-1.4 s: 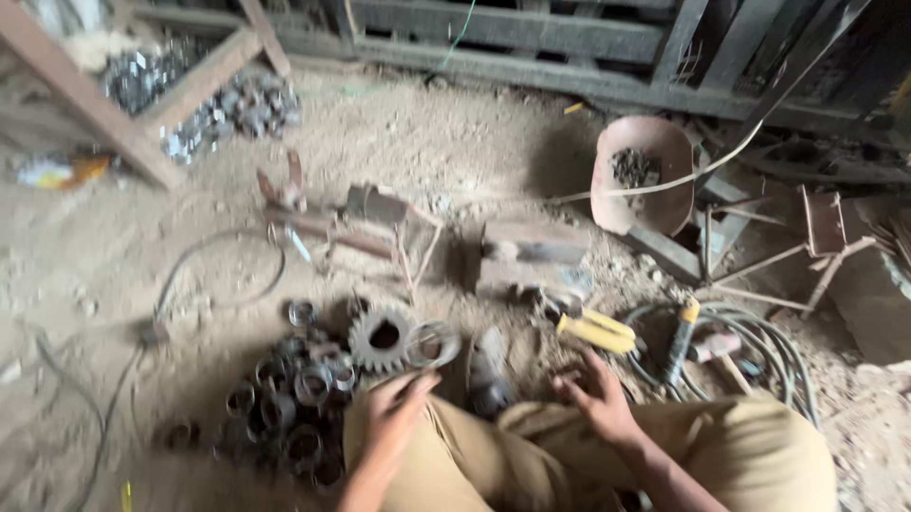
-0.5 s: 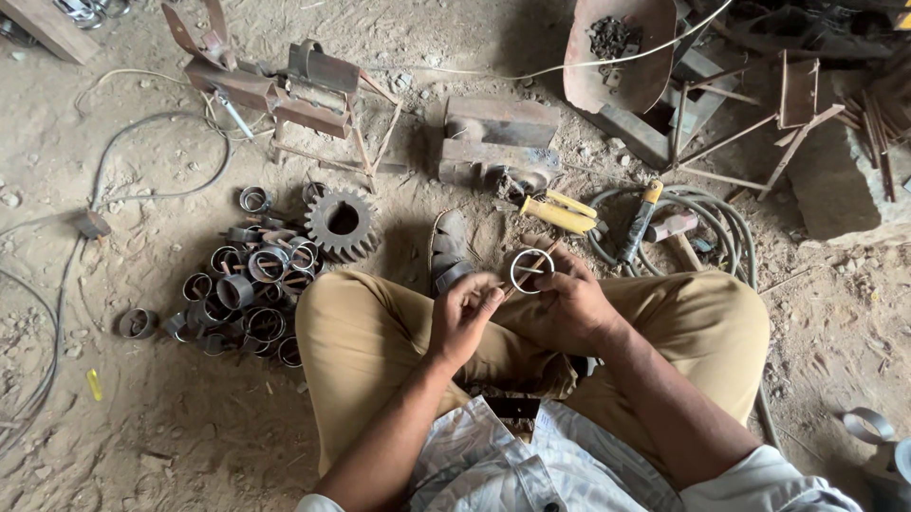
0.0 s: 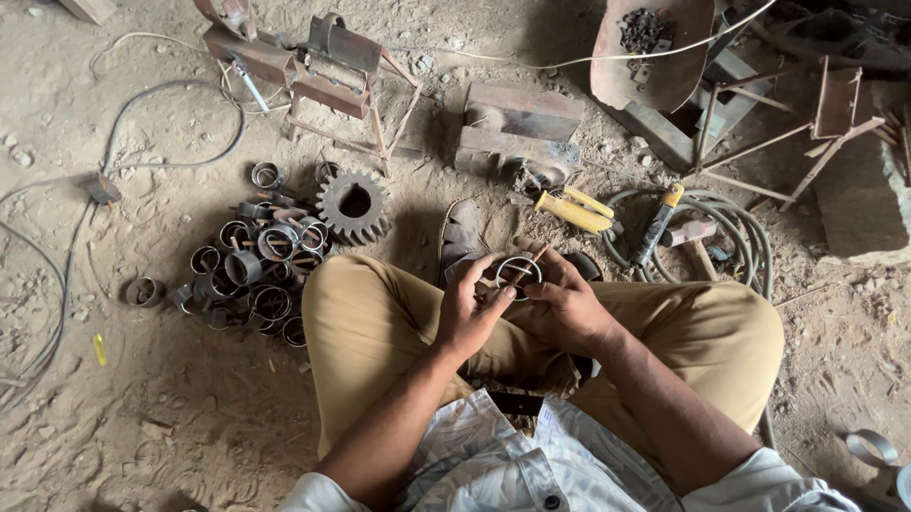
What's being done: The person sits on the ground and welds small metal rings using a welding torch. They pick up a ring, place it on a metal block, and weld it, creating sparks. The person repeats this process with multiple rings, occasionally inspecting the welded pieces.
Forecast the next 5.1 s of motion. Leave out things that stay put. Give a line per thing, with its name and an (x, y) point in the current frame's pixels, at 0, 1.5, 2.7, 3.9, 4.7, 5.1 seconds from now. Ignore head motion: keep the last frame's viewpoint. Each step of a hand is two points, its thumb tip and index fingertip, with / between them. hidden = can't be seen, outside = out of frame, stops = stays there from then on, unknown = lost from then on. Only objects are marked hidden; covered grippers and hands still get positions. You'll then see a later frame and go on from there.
left hand: (512, 291)/(502, 253) (491, 276)/(490, 271) (507, 291)/(498, 267) (503, 278)/(496, 249) stops
right hand: (530, 290)/(516, 243) (515, 280)/(512, 277) (542, 286)/(540, 287) (527, 272)/(523, 275) (524, 284)/(522, 278) (523, 292)/(518, 284)

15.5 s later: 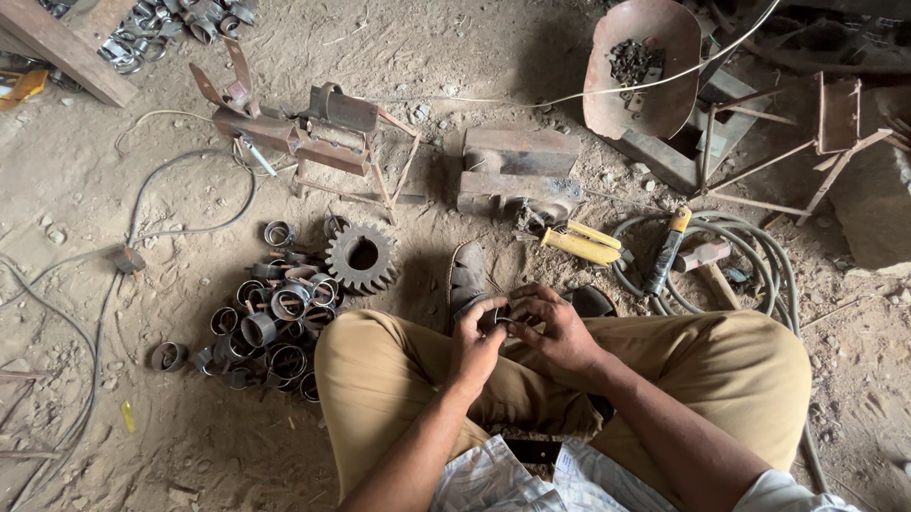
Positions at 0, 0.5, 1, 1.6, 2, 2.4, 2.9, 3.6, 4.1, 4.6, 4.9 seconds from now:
metal ring with cross pin: (495, 319) (496, 304) (503, 316) (503, 337) (503, 342) (501, 342) (518, 315) (613, 278) (632, 215) (612, 97) (547, 138)
left hand: (504, 329)/(509, 302) (496, 314)/(487, 285) (499, 322)/(495, 290) (500, 329)/(498, 304) (500, 328)/(499, 310) (501, 330)/(502, 314) (502, 340)/(492, 298) (606, 323)/(610, 269) (616, 245)/(613, 221) (618, 125)/(619, 107) (532, 162)/(531, 149)
right hand: (512, 330)/(507, 315) (520, 313)/(521, 296) (518, 320)/(513, 290) (520, 324)/(518, 312) (524, 326)/(522, 320) (532, 317)/(530, 316) (557, 293)/(549, 297) (644, 278)/(635, 275) (653, 261)/(625, 248) (632, 261)/(620, 259) (642, 253)/(633, 255)

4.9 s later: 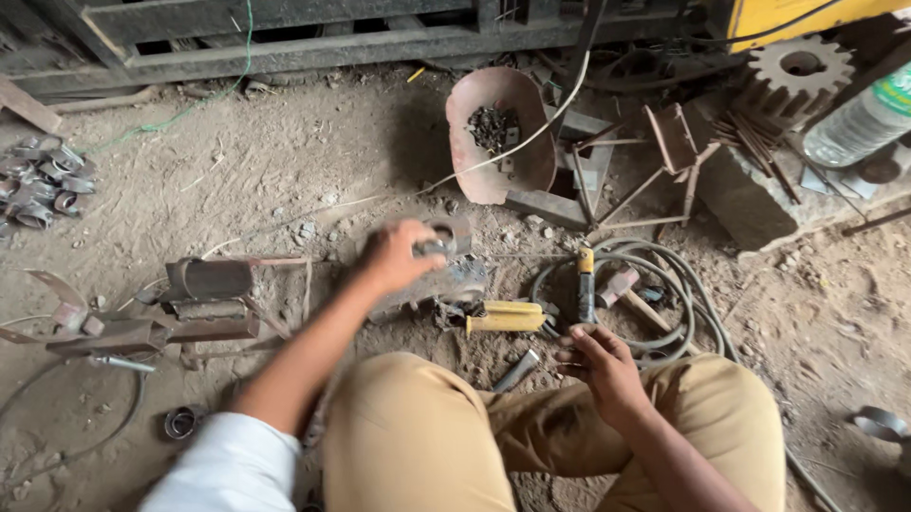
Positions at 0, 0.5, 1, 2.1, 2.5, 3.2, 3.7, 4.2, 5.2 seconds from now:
metal ring with cross pin: (446, 240) (448, 277) (439, 275) (443, 278) (441, 275) stops
yellow and black welding electrode holder: (587, 286) (594, 299) (588, 288) (582, 327) (559, 328) (559, 326) (561, 327) (560, 326) (552, 326)
left hand: (439, 265)/(434, 249) (448, 306)/(446, 274) (404, 247)/(408, 225) (444, 293)/(439, 279) (442, 288)/(438, 279) (437, 290)/(434, 281) (422, 280)/(431, 283) (422, 277)/(426, 284) (438, 293)/(434, 281)
right hand: (579, 332)/(572, 334) (589, 286)/(603, 280) (572, 294)/(604, 306) (567, 323)/(579, 314) (534, 336)/(556, 320) (534, 334)/(557, 318) (534, 336)/(560, 321) (534, 338)/(558, 322) (532, 332)/(552, 317)

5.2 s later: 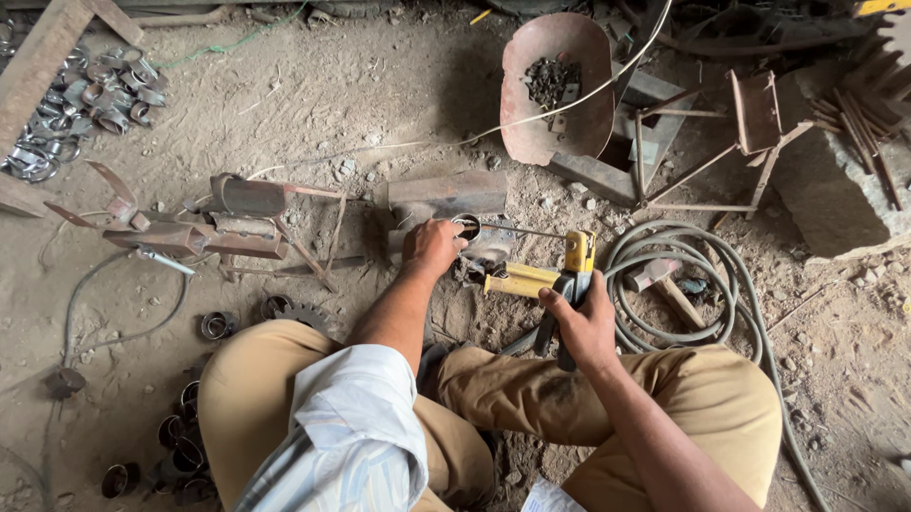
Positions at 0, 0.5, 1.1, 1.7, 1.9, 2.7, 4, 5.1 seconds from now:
right hand: (547, 290)/(571, 280) (549, 289)/(573, 280) (544, 290)/(568, 282) (537, 295)/(567, 281) (536, 296)/(565, 283) (532, 299)/(561, 277) stops

